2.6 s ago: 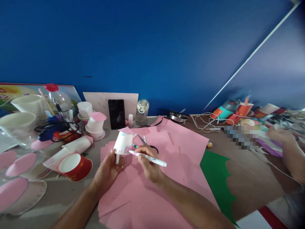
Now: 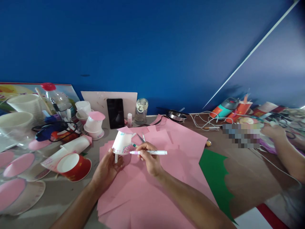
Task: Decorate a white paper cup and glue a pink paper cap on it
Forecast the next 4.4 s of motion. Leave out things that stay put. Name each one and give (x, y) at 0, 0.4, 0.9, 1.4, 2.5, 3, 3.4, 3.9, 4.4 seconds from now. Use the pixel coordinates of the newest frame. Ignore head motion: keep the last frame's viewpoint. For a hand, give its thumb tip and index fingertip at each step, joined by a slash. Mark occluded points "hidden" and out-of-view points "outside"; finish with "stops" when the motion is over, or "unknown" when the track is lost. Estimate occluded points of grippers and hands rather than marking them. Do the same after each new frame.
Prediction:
white marker with pink tip: (149, 153) (147, 153) (150, 150) (148, 150) (148, 150) (149, 148) (148, 149) (150, 147) (154, 143)
right hand: (140, 150)/(137, 153) (138, 151)/(136, 154) (142, 148)/(140, 150) (141, 149)/(138, 151) (141, 148)/(138, 150) (142, 147)/(139, 149) (140, 149)/(138, 150) (143, 146)/(140, 147) (150, 135)/(143, 134)

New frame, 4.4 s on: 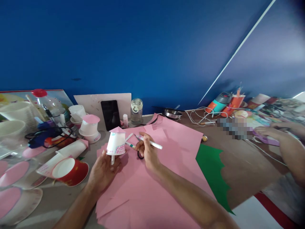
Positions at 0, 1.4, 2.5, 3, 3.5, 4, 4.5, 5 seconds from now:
white paper cup with pink cap and crosshatch drawing: (116, 142) (130, 144) (26, 177) outside outside stops
white marker with pink tip: (150, 142) (142, 146) (40, 175) outside (40, 175) (85, 150) (80, 148) (77, 143)
white marker cap: (113, 160) hidden hidden (122, 169) stops
left hand: (109, 150)/(114, 152) (120, 154)/(126, 152) (131, 165)/(135, 159) (126, 169)/(133, 164) unknown
right hand: (145, 135)/(139, 134) (128, 151)/(135, 129) (4, 201)/(21, 151) outside (14, 188)/(23, 155) (80, 154)/(66, 148) (82, 152)/(66, 152) (86, 148)/(66, 153)

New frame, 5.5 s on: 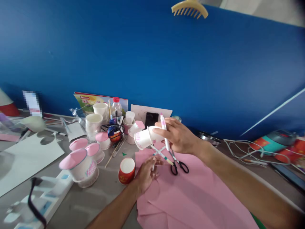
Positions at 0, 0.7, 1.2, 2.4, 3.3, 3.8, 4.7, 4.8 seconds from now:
white marker with pink tip: (165, 133) (178, 152) (182, 144) (186, 149) (184, 164) (190, 164) (184, 169) (183, 169)
white marker cap: (153, 167) (151, 163) (149, 161) (152, 162) stops
white paper cup with pink cap and pink rim pattern: (143, 139) (161, 161) (150, 145) (155, 147) (156, 150) stops
white paper cup with small pink cap: (156, 134) (168, 153) (170, 146) (149, 136) stops
left hand: (157, 158)/(160, 159) (159, 158)/(160, 158) (147, 148)/(152, 154) (150, 150)/(157, 156) (157, 155)/(154, 162) (153, 152)/(153, 156) stops
right hand: (165, 136)/(152, 132) (180, 154)/(170, 151) (184, 148)/(172, 144) (173, 154)/(174, 142) (174, 166)/(177, 148) (190, 162)/(177, 157) (175, 164)/(170, 162) (175, 164)/(170, 163)

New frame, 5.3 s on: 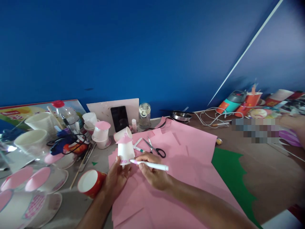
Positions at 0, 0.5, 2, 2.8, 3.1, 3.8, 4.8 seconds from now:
right hand: (140, 163)/(135, 163) (140, 163)/(136, 165) (142, 160)/(138, 161) (142, 161)/(138, 163) (143, 160)/(140, 163) (143, 161)/(140, 165) (146, 159)/(142, 163)

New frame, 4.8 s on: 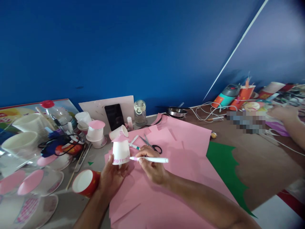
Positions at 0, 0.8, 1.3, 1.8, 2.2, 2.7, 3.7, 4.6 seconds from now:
white marker with pink tip: (149, 159) (148, 160) (149, 159) (145, 161) (142, 165) (146, 167) stops
right hand: (140, 157)/(137, 161) (139, 158)/(134, 162) (141, 156)/(136, 159) (138, 159)/(133, 150) (135, 166)/(130, 154) (143, 169)/(130, 159) (142, 166)/(129, 165) (144, 164)/(131, 165)

